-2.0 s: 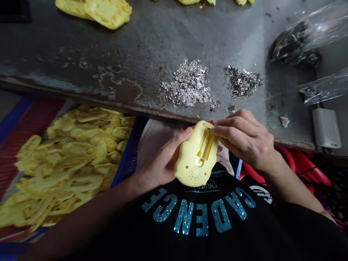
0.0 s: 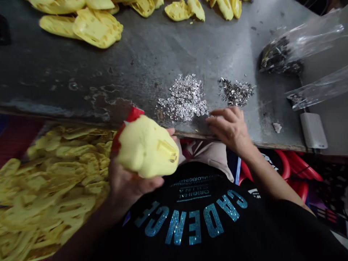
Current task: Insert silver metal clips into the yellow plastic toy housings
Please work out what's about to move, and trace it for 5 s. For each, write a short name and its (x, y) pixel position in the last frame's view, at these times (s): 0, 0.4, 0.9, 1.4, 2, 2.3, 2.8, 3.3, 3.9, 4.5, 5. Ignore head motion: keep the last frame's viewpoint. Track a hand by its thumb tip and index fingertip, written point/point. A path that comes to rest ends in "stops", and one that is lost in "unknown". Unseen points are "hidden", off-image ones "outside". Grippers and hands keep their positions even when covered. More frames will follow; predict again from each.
yellow plastic toy housing: (148, 148) (165, 151) (175, 153) (179, 154) (192, 168) (195, 170) (195, 168) (197, 164) (201, 157) (175, 140) (177, 143)
small silver metal clip: hidden hidden (206, 127) (205, 132) (200, 156) (201, 158) (202, 157) hidden hidden hidden hidden
left hand: (152, 169)/(146, 125) (139, 147)/(173, 133) (152, 148)/(181, 131) (160, 136)/(193, 139) (179, 146)/(207, 148) (183, 148)/(209, 151) (185, 146)/(209, 146) (190, 159)/(200, 144) (199, 169)/(198, 155) (165, 142)/(178, 127) (169, 144)/(180, 131)
right hand: (208, 128)/(204, 125) (220, 120)/(217, 120) (212, 129)/(207, 127) (206, 133)/(206, 132) (203, 161)/(202, 156) (206, 163)/(205, 159) (209, 163)/(205, 158) (205, 159)/(201, 138) (205, 153)/(209, 133) (212, 117)/(210, 118) (212, 123)/(209, 121)

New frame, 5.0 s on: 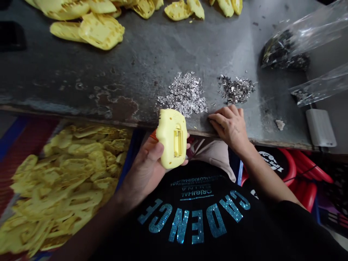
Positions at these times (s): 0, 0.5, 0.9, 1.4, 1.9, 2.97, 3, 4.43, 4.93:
yellow plastic toy housing: (172, 138) (174, 139) (174, 138) (184, 147) (194, 160) (192, 161) (192, 162) hidden hidden
yellow plastic toy housing: (66, 31) (66, 31) (66, 31) (66, 31) (66, 31) (66, 31) (66, 31) (66, 31) (132, 48)
yellow plastic toy housing: (102, 31) (102, 31) (102, 31) (102, 31) (102, 31) (102, 31) (102, 31) (97, 35) (154, 36)
small silver metal clip: hidden (208, 121) (210, 135) (210, 137) (200, 146) (198, 146) (197, 146) hidden hidden
left hand: (164, 138)/(177, 128) (165, 142)/(178, 128) (165, 140)/(178, 129) (171, 145)/(187, 135) (181, 150)/(200, 144) (179, 153)/(199, 146) (179, 153)/(199, 146) unknown
right hand: (211, 120)/(208, 119) (210, 122)/(209, 121) (212, 135)/(211, 136) (212, 138)/(213, 139) (203, 147)/(200, 148) (207, 146)/(204, 146) (206, 146)/(203, 145) (104, 58)/(94, 32) (157, 39)/(149, 33)

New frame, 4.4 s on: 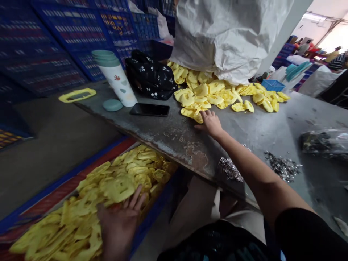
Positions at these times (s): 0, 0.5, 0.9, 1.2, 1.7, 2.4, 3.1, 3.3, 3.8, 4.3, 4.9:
yellow plastic toy housing: (188, 113) (216, 125) (221, 130) (213, 144) (230, 201) (245, 219) (244, 213) (244, 215) (250, 220) (249, 223) (260, 238)
yellow plastic toy housing: (200, 116) (229, 121) (236, 128) (226, 129) (219, 133) stops
small silver metal clip: hidden hidden hidden hidden hidden hidden hidden hidden (279, 206) (280, 207) (272, 218)
right hand: (197, 125)/(199, 114) (231, 124)/(227, 120) (238, 130)/(236, 127) (230, 126)/(231, 129) (247, 220)/(228, 197) (273, 193)/(274, 191) (273, 199)/(272, 199) (279, 202)/(274, 200) (282, 207)/(281, 207) (282, 207)/(280, 207) (277, 227)/(278, 226)

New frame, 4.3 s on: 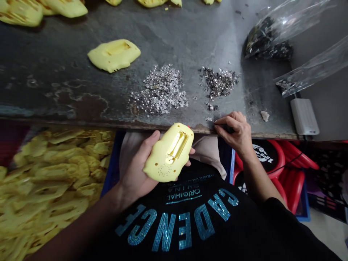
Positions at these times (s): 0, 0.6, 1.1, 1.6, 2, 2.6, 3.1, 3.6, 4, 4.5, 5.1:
yellow plastic toy housing: (169, 153) (171, 162) (173, 163) (172, 162) (177, 163) (172, 156) (111, 141) (150, 156) (159, 167) (164, 170) (167, 173)
small silver metal clip: (214, 125) (188, 138) (188, 142) (189, 140) hidden hidden hidden hidden hidden hidden hidden
small silver metal clip: hidden hidden hidden hidden hidden hidden (196, 98) (171, 138) (180, 149) (184, 152) (179, 160)
left hand: (162, 128)/(188, 134) (166, 138)/(193, 140) (168, 138)/(192, 140) (167, 138)/(191, 143) (173, 162)/(183, 143) unknown
right hand: (215, 124)/(215, 125) (194, 145)/(192, 143) (192, 149)/(188, 145) (196, 145)/(186, 141) (189, 150)/(188, 139) (175, 147)/(180, 135) (199, 98)/(198, 97) (173, 142)/(173, 141) (181, 154)/(181, 154) (185, 158)/(186, 155) (182, 165)/(181, 163)

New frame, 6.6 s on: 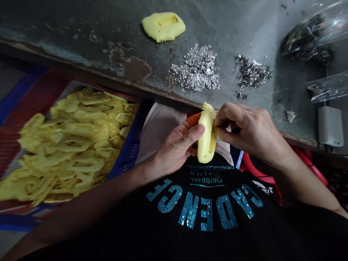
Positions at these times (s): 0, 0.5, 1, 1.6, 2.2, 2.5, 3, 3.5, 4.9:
yellow plastic toy housing: (207, 133) (206, 133) (211, 137) (216, 137) (216, 139) (214, 139) (216, 139) (214, 134) (181, 100)
small silver metal clip: (217, 125) (218, 125) (221, 129) (224, 129) (221, 130) (221, 130) hidden hidden hidden
left hand: (204, 122)/(211, 119) (196, 112)/(217, 120) (205, 121)/(219, 119) (209, 126)/(217, 122) (213, 129)/(217, 126) (209, 127)/(217, 126) (220, 136)/(214, 118) (210, 142)/(214, 128) (169, 95)/(182, 94)
right hand: (212, 129)/(220, 130) (225, 131)/(217, 129) (224, 132)/(224, 132) (226, 130)/(228, 134) (226, 131)/(226, 133) (226, 133)/(225, 134) (218, 136)/(216, 113) (219, 132)/(225, 110) (220, 90)/(216, 92)

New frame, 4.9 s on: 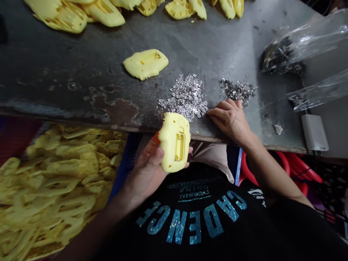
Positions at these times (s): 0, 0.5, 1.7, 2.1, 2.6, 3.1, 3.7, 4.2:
yellow plastic toy housing: (175, 142) (177, 147) (200, 170) (203, 170) (200, 172) (201, 171) (159, 153) hidden
small silver metal clip: (207, 113) (213, 135) (206, 158) (207, 159) (206, 159) hidden hidden hidden
left hand: (162, 146)/(175, 131) (166, 153)/(178, 134) (193, 171)/(201, 141) (196, 174)/(199, 149) (191, 171)/(202, 147) (198, 182)/(197, 155) (147, 160)/(147, 150) (89, 167)/(99, 155)
right hand: (211, 116)/(208, 117) (216, 135)/(217, 137) (205, 164)/(211, 161) (208, 160)/(214, 164) (216, 157)/(211, 155) (202, 166)/(198, 144) (184, 128)/(178, 112) (164, 77)/(147, 62)

